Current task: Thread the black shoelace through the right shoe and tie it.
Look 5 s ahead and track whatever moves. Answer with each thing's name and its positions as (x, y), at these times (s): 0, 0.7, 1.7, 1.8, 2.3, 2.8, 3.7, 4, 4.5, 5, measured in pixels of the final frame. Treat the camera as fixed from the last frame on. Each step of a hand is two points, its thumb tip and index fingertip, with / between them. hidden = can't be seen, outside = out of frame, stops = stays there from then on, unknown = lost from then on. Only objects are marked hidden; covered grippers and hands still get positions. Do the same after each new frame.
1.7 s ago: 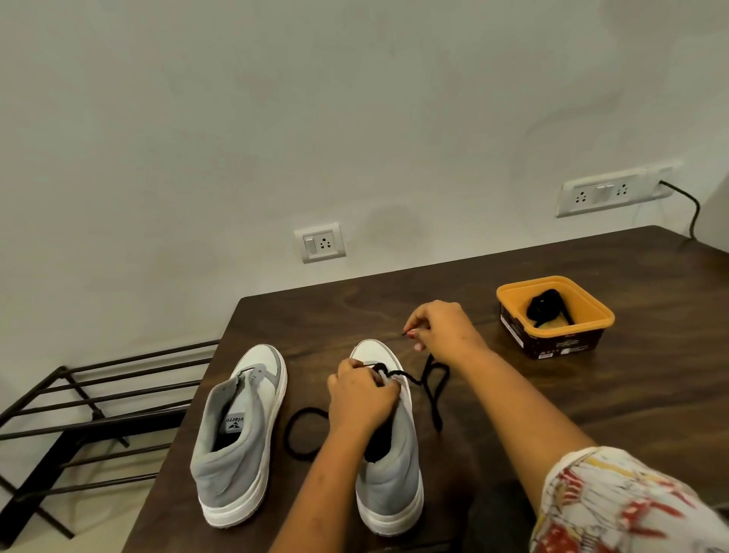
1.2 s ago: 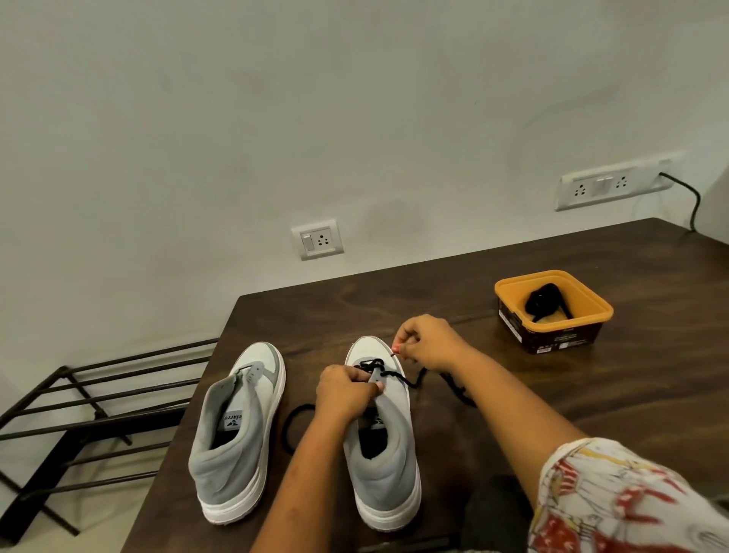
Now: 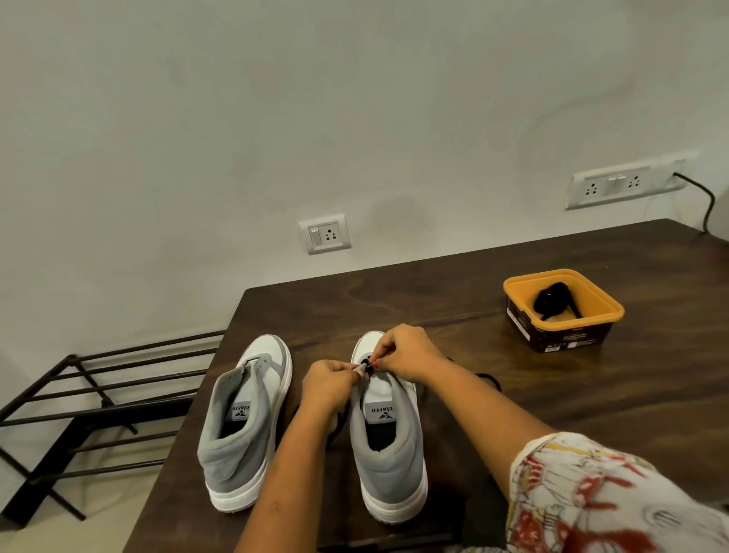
black shoelace: (369, 366) (447, 384) (355, 371) (348, 370) (358, 369) (357, 372) (332, 393) (341, 393) (356, 371) (339, 371)
left hand: (366, 377)/(372, 374) (350, 376)/(358, 378) (307, 348)/(314, 340) (262, 349)/(261, 337) (353, 356)/(353, 374) (342, 353)/(337, 355) (285, 376)/(284, 383) (309, 400)/(300, 391) (337, 370)/(338, 382) (315, 330)/(303, 311)
right hand: (377, 364)/(370, 365) (366, 361)/(365, 365) (363, 378)/(359, 375) (364, 376)/(362, 375) (363, 372)/(361, 370) (369, 369)/(362, 369) (371, 373)/(363, 371) (375, 371)/(366, 368) (390, 369)/(363, 371) (334, 365)/(343, 379)

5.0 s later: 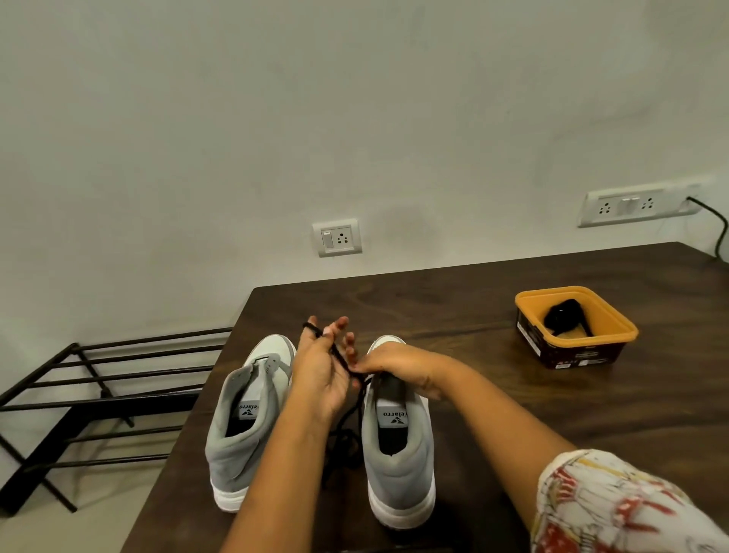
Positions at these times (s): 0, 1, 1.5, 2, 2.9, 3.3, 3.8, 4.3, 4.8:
grey and white sneaker: (396, 434) (398, 435) (403, 439) (413, 443) (414, 432) (412, 432) (413, 430) (413, 432) (419, 440)
black shoelace: (352, 375) (393, 367) (400, 371) (407, 377) (423, 362) (406, 365) (425, 357) (414, 367) (435, 378)
left hand: (329, 332)/(318, 313) (393, 360)/(400, 352) (390, 363)/(398, 356) (400, 364)/(401, 364) (384, 364)/(394, 351) (391, 369)/(368, 350) (387, 368)/(376, 357) (383, 369)/(385, 360) (433, 369)/(414, 375)
right hand: (348, 369)/(358, 384) (395, 360)/(399, 368) (409, 385)/(406, 383) (421, 385)/(412, 383) (454, 340)/(443, 337) (435, 329)/(432, 324) (488, 289)/(476, 292) (442, 322)/(444, 339) (454, 350)/(447, 340)

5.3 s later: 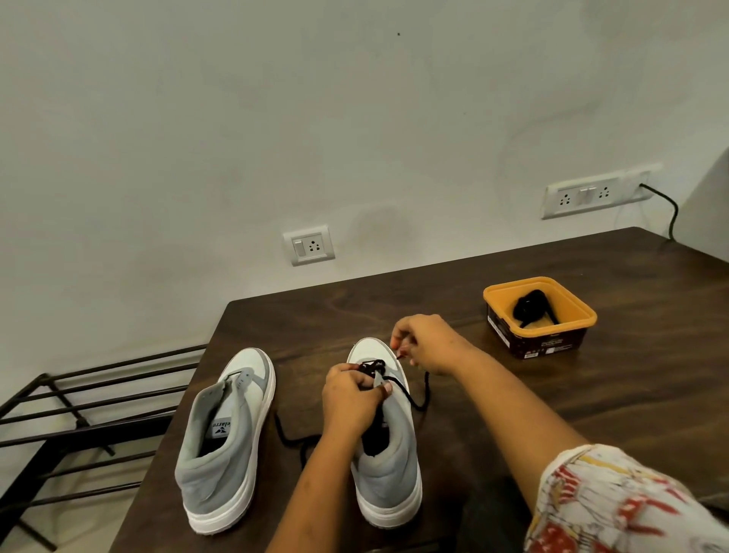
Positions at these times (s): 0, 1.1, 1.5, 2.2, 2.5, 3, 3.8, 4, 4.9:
grey and white sneaker: (386, 437) (380, 440) (380, 439) (374, 437) (375, 438) (374, 437) (385, 433) (385, 435) (363, 436)
black shoelace: (388, 377) (356, 371) (358, 370) (331, 373) (331, 395) (321, 375) (347, 380) (327, 381) (328, 378)
left hand: (388, 382)/(378, 395) (344, 385)/(351, 392) (343, 396)/(353, 394) (269, 349)/(274, 344) (321, 359)/(323, 376) (226, 339)/(231, 342) (318, 355)/(324, 378) (316, 324)/(324, 324) (260, 389)/(243, 387)
right hand: (414, 343)/(394, 351) (355, 379)/(337, 349) (354, 381)/(337, 357) (335, 395)/(347, 379) (339, 394)/(346, 383) (343, 402)/(344, 385) (384, 389)/(375, 371) (340, 377)/(333, 372) (424, 313)/(422, 320)

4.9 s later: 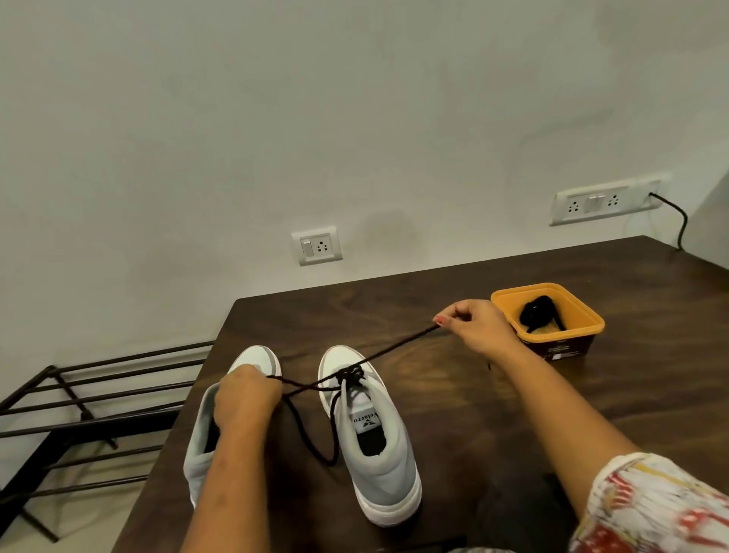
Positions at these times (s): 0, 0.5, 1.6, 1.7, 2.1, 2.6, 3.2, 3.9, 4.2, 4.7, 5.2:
grey and white sneaker: (371, 434) (371, 434) (380, 439) (381, 441) (389, 441) (452, 431) (459, 425) stops
black shoelace: (336, 376) (336, 384) (371, 383) (373, 382) (385, 380) (441, 373) (437, 367) (440, 364) (436, 364) (454, 364) (438, 365)
left hand: (268, 385)/(251, 383) (330, 336)/(333, 347) (367, 368)/(367, 372) (368, 368)/(368, 372) (379, 368)/(382, 369) (442, 365)/(441, 357) (439, 375)/(422, 346) (449, 384)/(414, 359) (446, 387)/(421, 373) (446, 382)/(426, 371) (414, 374)/(429, 365)
right hand: (432, 315)/(431, 321) (355, 332)/(353, 330) (390, 380)/(380, 382) (390, 381)/(381, 384) (388, 383)/(388, 386) (468, 369)/(462, 374) (468, 359)/(458, 345) (469, 350)/(474, 317) (461, 370)/(432, 341) (528, 310)/(521, 300) (465, 365)/(458, 373)

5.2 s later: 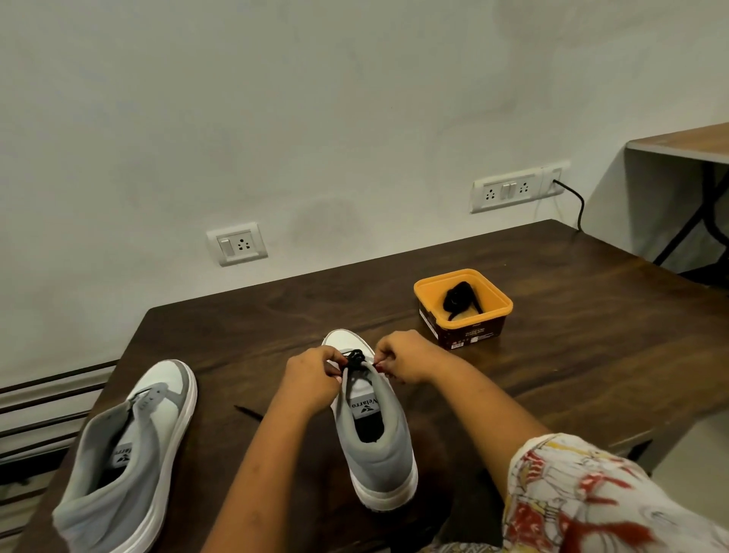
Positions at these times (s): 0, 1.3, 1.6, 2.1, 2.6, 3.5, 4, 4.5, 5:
black shoelace: (355, 363) (359, 365) (353, 357) (339, 349) (337, 356) (347, 345) (355, 369) stops
left hand: (331, 376)/(347, 364) (339, 346)/(346, 338) (344, 310)/(350, 324) (302, 296)/(323, 300) (307, 302)/(329, 309) (308, 304)/(328, 302) (241, 372)/(239, 375) (355, 376)/(352, 375) (332, 371)/(338, 372)
right hand: (382, 360)/(377, 369) (420, 314)/(405, 308) (372, 311)/(333, 280) (334, 320)/(332, 337) (337, 339)/(350, 300) (368, 291)/(355, 303) (449, 346)/(449, 345) (368, 382)/(370, 371) (403, 367)/(403, 373)

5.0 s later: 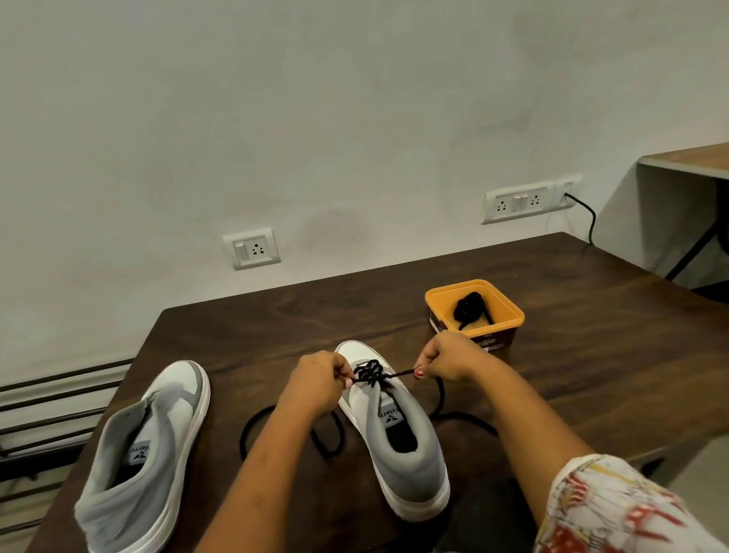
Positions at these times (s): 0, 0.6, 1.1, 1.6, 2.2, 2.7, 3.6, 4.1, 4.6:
black shoelace: (370, 375) (370, 364) (373, 358) (375, 363) (374, 364) (367, 361) (361, 363) (366, 362) (372, 358)
left hand: (345, 376)/(351, 377) (343, 323)/(355, 336) (364, 333)/(382, 323) (365, 339)/(358, 347) (367, 331)/(361, 342) (362, 332)/(350, 344) (361, 346)/(356, 351) (352, 337)/(357, 345) (346, 347)/(352, 343)
right hand: (415, 375)/(416, 380) (386, 316)/(379, 335) (370, 336)/(354, 338) (372, 351)/(357, 327) (384, 340)/(368, 340) (376, 375)/(365, 375) (371, 360)/(363, 345) (374, 336)/(366, 342) (415, 309)/(403, 306)

